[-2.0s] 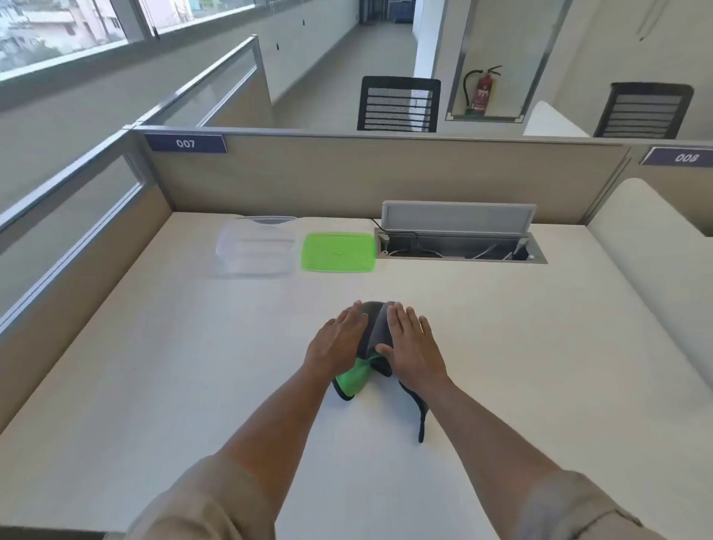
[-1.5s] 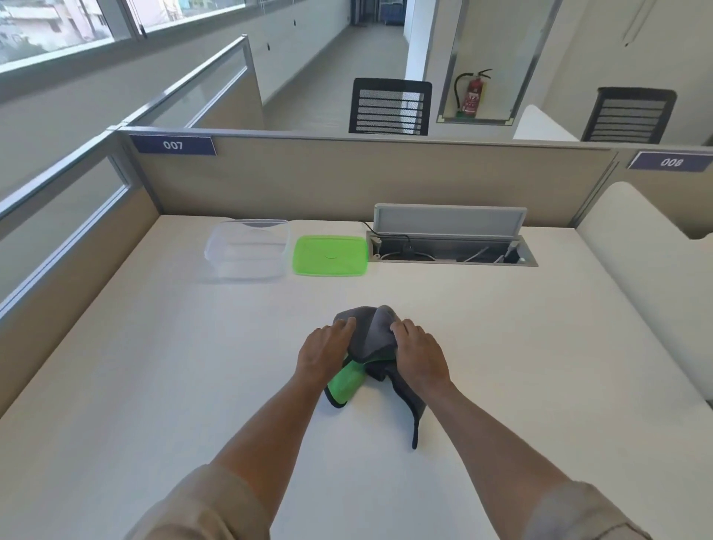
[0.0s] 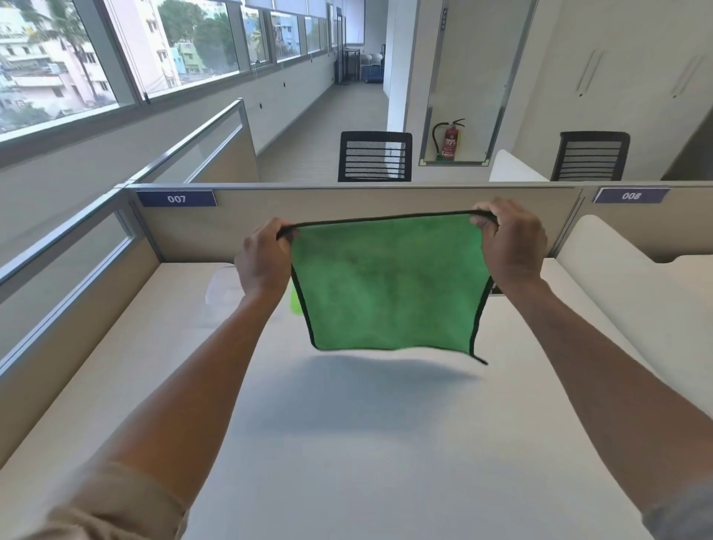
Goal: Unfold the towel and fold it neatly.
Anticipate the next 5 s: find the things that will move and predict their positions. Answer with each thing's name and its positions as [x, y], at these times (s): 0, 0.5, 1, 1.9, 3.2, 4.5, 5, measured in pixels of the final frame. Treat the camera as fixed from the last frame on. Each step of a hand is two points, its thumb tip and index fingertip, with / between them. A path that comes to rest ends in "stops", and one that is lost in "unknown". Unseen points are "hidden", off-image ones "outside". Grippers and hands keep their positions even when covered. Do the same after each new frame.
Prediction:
green and grey towel: [390, 284] [373, 366] [372, 396] [373, 375] [374, 376] [404, 373] [414, 376]
left hand: [284, 231]/[289, 229] [274, 389]/[282, 381] [275, 409]/[282, 404] [298, 340]/[298, 338] [308, 346]/[290, 352] [398, 322]/[391, 318] [438, 340]/[431, 334]
right hand: [477, 215]/[479, 210] [477, 421]/[466, 407] [470, 428]/[475, 431] [451, 341]/[448, 345] [292, 430]/[303, 399] [400, 386]/[398, 381] [454, 396]/[459, 409]

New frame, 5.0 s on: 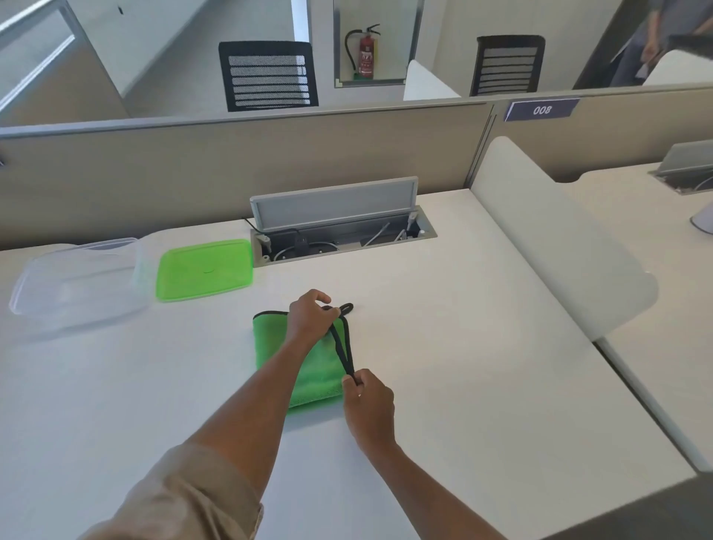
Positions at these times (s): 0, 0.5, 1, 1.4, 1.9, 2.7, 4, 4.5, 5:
green and grey towel: [306, 362] [310, 364] [307, 363] [304, 363] [301, 364] [300, 361] [299, 332] stops
left hand: [336, 311]/[328, 304] [336, 322]/[333, 313] [297, 351]/[286, 320] [300, 354]/[283, 323] [284, 422]/[272, 390] [253, 400]/[257, 394] [248, 332]/[244, 343] [261, 332]/[255, 317] [305, 347]/[297, 320]
right hand: [351, 380]/[355, 397] [351, 391]/[362, 390] [317, 390]/[321, 357] [314, 391]/[325, 354] [347, 420]/[336, 383] [354, 403]/[337, 386] [338, 306]/[339, 300] [341, 311]/[344, 310] [305, 330]/[304, 309]

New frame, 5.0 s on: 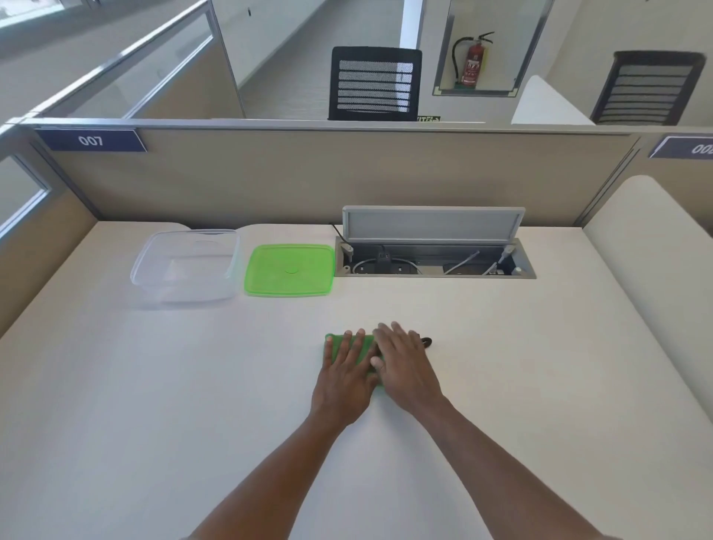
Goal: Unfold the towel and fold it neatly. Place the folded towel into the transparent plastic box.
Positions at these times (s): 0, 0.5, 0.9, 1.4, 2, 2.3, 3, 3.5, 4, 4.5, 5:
green and grey towel: [371, 356] [378, 360] [371, 360] [371, 363] [344, 354] [304, 337] [181, 273] [161, 239] [180, 256] [188, 266] [181, 262]
left hand: [376, 375]/[371, 343] [355, 353]/[350, 326] [341, 352]/[319, 352] [340, 351]/[333, 368] [309, 344]/[304, 356] [262, 326]/[261, 337] [142, 268]/[148, 276] [127, 236]/[113, 250] [148, 250]/[140, 255] [154, 269]/[154, 239] [138, 244]/[142, 229]
right hand: [378, 358]/[381, 334] [397, 350]/[406, 330] [397, 353]/[419, 343] [399, 347]/[419, 351] [383, 335]/[396, 337] [349, 319]/[359, 315] [236, 254]/[248, 253] [207, 228]/[220, 232] [214, 245]/[227, 242] [230, 257]/[229, 238] [213, 245]/[217, 235]

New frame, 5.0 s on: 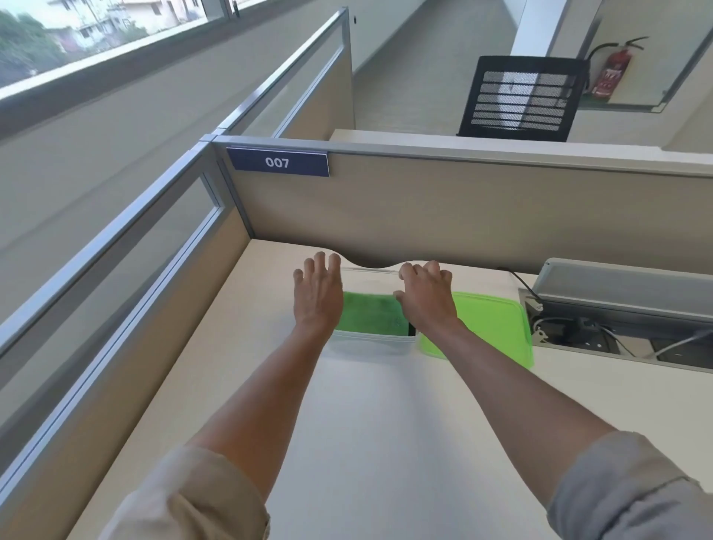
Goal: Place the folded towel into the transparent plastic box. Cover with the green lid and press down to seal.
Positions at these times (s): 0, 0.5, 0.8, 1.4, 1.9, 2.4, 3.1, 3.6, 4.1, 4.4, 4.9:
green plastic lid: [479, 328] [479, 328] [473, 329] [481, 334] [519, 311] [442, 284] [369, 292] [373, 299] stops
left hand: [324, 286]/[329, 269] [451, 374]/[464, 368] [438, 364]/[453, 349] [437, 369]/[450, 370] [470, 318]/[479, 311] [393, 277]/[364, 257] [329, 295]/[312, 276] [335, 302]/[317, 284] [342, 308]/[320, 288] stops
right hand: [401, 294]/[406, 283] [511, 337]/[501, 328] [546, 370]/[528, 351] [562, 378]/[544, 363] [609, 326]/[597, 312] [541, 267]/[535, 267] [415, 299]/[424, 278] [415, 299]/[425, 286] [417, 303]/[428, 283] stops

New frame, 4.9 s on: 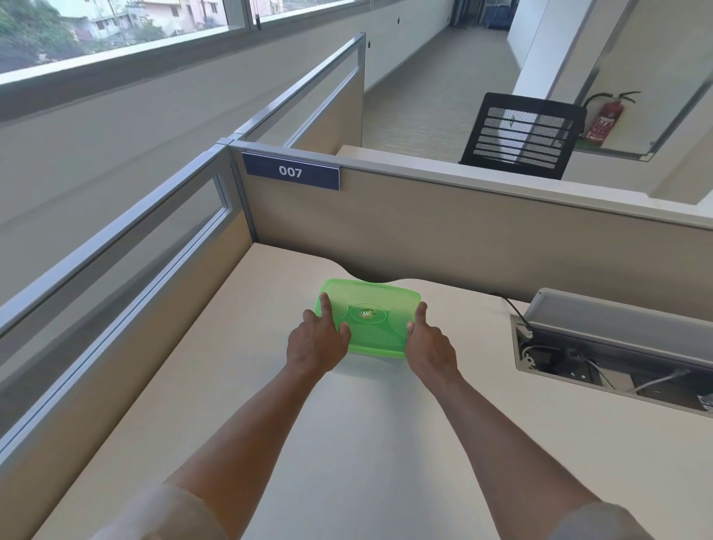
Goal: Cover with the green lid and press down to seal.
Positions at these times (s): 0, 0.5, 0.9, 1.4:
left hand: [344, 321]/[320, 291] [346, 320]/[322, 291] [367, 317]/[356, 288] [368, 319]/[357, 289]
right hand: [415, 323]/[426, 302] [413, 323]/[427, 303] [380, 317]/[396, 294] [380, 319]/[395, 294]

